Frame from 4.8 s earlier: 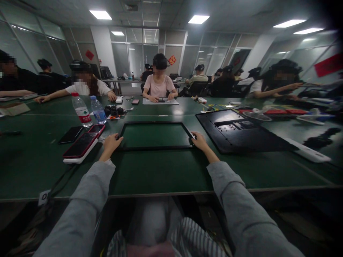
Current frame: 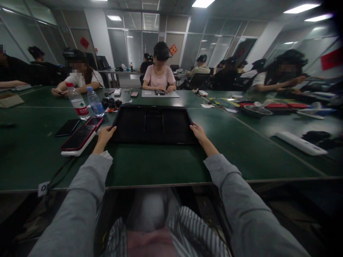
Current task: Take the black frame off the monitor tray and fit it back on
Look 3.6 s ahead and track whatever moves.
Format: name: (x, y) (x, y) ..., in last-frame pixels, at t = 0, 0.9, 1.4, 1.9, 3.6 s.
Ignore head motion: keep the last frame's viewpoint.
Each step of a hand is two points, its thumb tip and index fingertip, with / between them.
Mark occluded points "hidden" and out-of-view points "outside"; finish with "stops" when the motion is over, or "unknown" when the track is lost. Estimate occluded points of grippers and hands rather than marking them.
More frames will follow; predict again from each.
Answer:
black rectangular bezel frame: (153, 124) (154, 125) (154, 125) (155, 126) (227, 100)
black monitor tray: (153, 125) (154, 126) (154, 126) (155, 127) (236, 122)

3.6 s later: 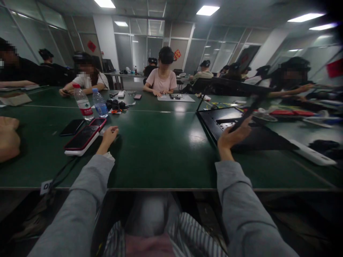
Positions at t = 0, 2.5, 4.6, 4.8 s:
black rectangular bezel frame: (232, 105) (155, 131) (160, 118) (159, 119)
left hand: (117, 130)/(118, 127) (119, 133)/(116, 132) (132, 135)/(127, 133) (132, 136)/(127, 133)
right hand: (231, 128)/(242, 116) (136, 148)/(132, 146) (205, 122)/(201, 122) (198, 124)/(197, 124)

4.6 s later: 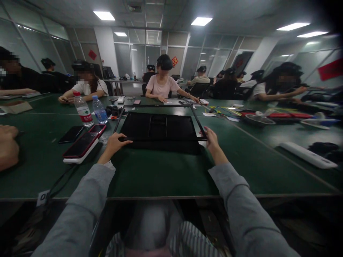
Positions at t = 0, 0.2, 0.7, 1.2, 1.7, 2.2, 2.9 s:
black rectangular bezel frame: (159, 123) (158, 123) (157, 129) stops
left hand: (131, 140)/(126, 138) (132, 142)/(127, 138) (131, 147)/(126, 145) (119, 135)/(116, 133) (119, 134)/(116, 135) (119, 133)/(116, 127) (122, 134)/(117, 129)
right hand: (203, 126)/(199, 126) (196, 128)/(196, 128) (195, 135)/(194, 128) (192, 137)/(192, 132) (191, 135)/(192, 131) (194, 134)/(198, 128) (189, 134)/(195, 127)

